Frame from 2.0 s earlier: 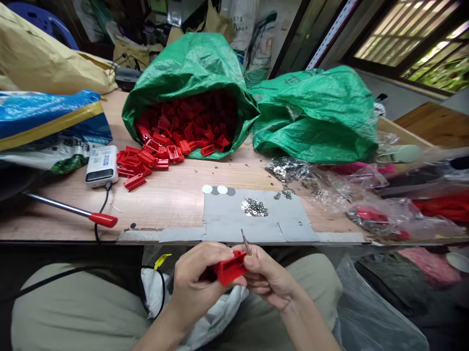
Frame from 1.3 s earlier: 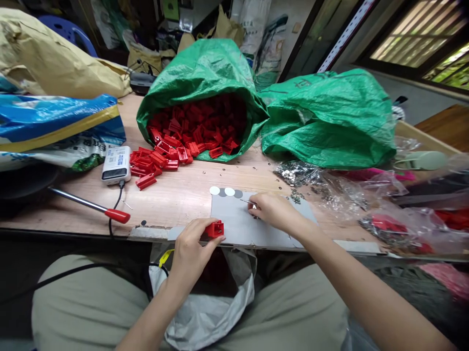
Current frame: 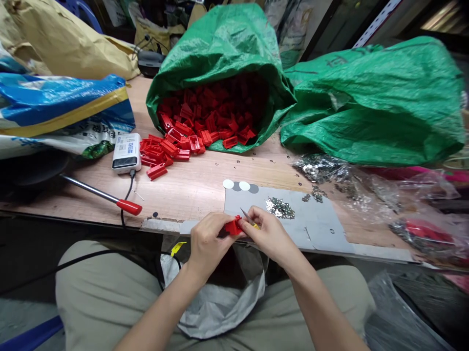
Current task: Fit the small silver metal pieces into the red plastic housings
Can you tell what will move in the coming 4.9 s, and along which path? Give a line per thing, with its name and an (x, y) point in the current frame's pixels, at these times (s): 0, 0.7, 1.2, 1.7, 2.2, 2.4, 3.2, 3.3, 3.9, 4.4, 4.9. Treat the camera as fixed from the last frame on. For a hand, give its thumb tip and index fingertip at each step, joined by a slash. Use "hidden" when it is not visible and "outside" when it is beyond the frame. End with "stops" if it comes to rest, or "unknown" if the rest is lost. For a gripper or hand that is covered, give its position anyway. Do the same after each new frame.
small yellow-handled screwdriver: (251, 219) (262, 230) (261, 231) (262, 232) (262, 232) (260, 231) (254, 230) (260, 232) (258, 233) (261, 231) (257, 233)
left hand: (243, 230)/(238, 223) (242, 229)/(242, 213) (243, 230)/(243, 218) stops
right hand: (239, 218)/(249, 226) (257, 230)/(247, 228) (257, 230)/(247, 228) (256, 230)/(245, 229) (256, 230)/(244, 228) (256, 229)/(244, 227) (255, 230)/(247, 231) (256, 231)/(247, 229) (254, 232)/(250, 239) (256, 231)/(248, 234) (255, 232)/(250, 239)

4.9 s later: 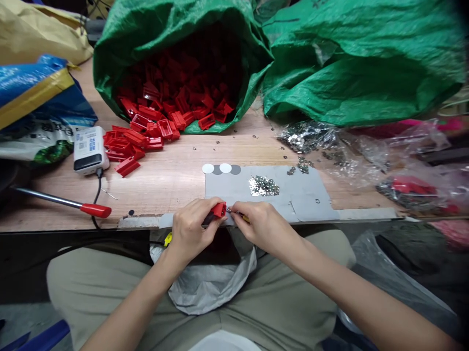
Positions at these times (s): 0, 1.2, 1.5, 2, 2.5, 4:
red plastic housing: (218, 210) (211, 228) (212, 231) (221, 252) hidden hidden
red plastic housing: (207, 122) (207, 122) (207, 122) (207, 122) (207, 118) (214, 207)
small yellow-handled screwdriver: (240, 214) (226, 244) (234, 202) (241, 160) (218, 110) (304, 200)
left hand: (224, 215)/(224, 206) (209, 211)/(218, 225) (208, 215)/(218, 228) (231, 266)/(221, 247) (219, 241)/(223, 225) (221, 214)/(207, 190)
right hand: (238, 214)/(234, 221) (238, 244)/(215, 228) (234, 246)/(214, 236) (225, 159)/(228, 143) (213, 118)/(216, 125) (300, 195)/(292, 187)

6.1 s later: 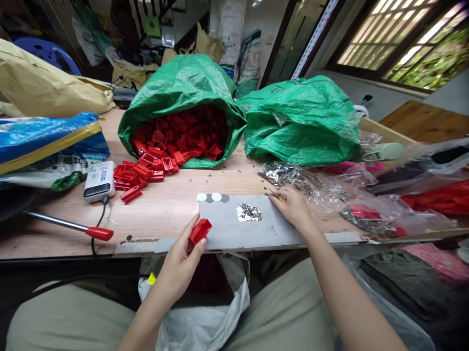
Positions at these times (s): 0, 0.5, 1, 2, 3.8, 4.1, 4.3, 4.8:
red plastic housing: (200, 231) (198, 230) (197, 223) (230, 231) (218, 220) (197, 222) (204, 238) (214, 250)
small yellow-handled screwdriver: (277, 197) (286, 206) (288, 210) (267, 207) hidden (264, 212) (241, 234) (236, 237)
left hand: (207, 237)/(201, 220) (197, 231)/(200, 223) (199, 227)/(195, 211) (227, 223)/(229, 213) (223, 232)/(212, 197) (210, 226)/(195, 213) (217, 246)/(198, 233) (226, 257)/(214, 245)
right hand: (271, 196)/(270, 196) (277, 204)/(276, 206) (279, 207)/(279, 208) (261, 208)/(263, 216) unknown

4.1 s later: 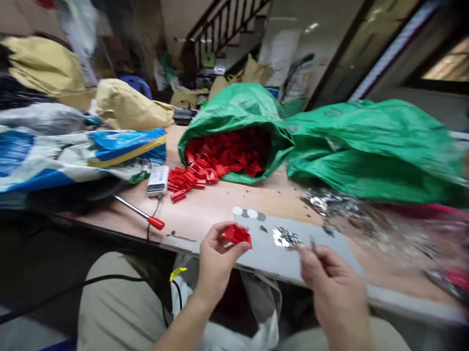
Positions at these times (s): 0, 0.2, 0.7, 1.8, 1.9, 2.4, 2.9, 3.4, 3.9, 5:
red plastic housing: (238, 236) (247, 254) (254, 268) (262, 287) (263, 298) (261, 300) (242, 252) stops
small yellow-handled screwdriver: (314, 245) (286, 260) (279, 263) (285, 275) (285, 279) (274, 285) (276, 232) (272, 232) (261, 242) (262, 246)
left hand: (251, 243)/(237, 227) (258, 265)/(243, 246) (267, 280)/(258, 263) (276, 299)/(277, 284) (276, 305)/(280, 292) (277, 324)/(263, 292) (250, 256)/(250, 244) (247, 256)/(243, 243) stops
right hand: (297, 250)/(300, 267) (272, 250)/(273, 270) (265, 253)/(264, 268) (272, 273)/(278, 289) (270, 279)/(277, 293) (270, 296)/(258, 298) (280, 238)/(281, 241) (281, 237)/(281, 242) (250, 243)/(255, 254) (250, 243)/(253, 254)

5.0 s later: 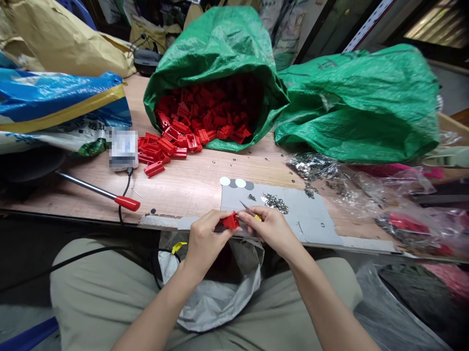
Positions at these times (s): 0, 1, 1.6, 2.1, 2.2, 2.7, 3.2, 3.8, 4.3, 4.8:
small yellow-handled screwdriver: (252, 214) (251, 224) stops
right hand: (240, 212)/(243, 222) (250, 223)/(241, 225) (249, 224)/(236, 220) (249, 224)/(235, 219) (248, 225)/(234, 220) (248, 223)/(234, 219) (249, 224)/(234, 220) (249, 224)/(237, 225) stops

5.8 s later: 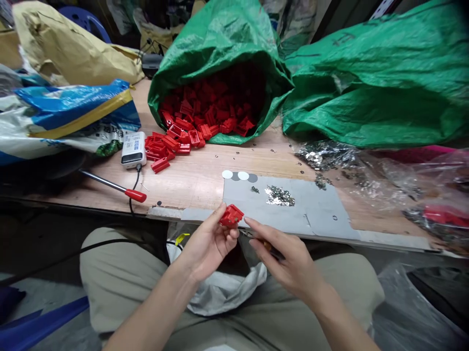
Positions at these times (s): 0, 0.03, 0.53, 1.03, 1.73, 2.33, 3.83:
red plastic housing: (232, 216) (233, 218) (230, 226) (210, 225) hidden hidden hidden
red plastic housing: hidden hidden hidden hidden (178, 158) (234, 209) (231, 211)
small yellow-handled screwdriver: (262, 243) (262, 243) (242, 238) (243, 233) (191, 161) (270, 193) (254, 206)
left hand: (226, 203)/(232, 212) (227, 204)/(233, 214) (225, 215)/(232, 223) (204, 212)/(210, 227) (188, 206)/(176, 189) (236, 214)/(235, 202) (233, 216)/(232, 209)
right hand: (255, 242)/(243, 221) (255, 243)/(241, 221) (251, 240)/(230, 222) (237, 205)/(233, 193) (180, 168)/(183, 167) (262, 196)/(263, 197) (238, 204)/(241, 211)

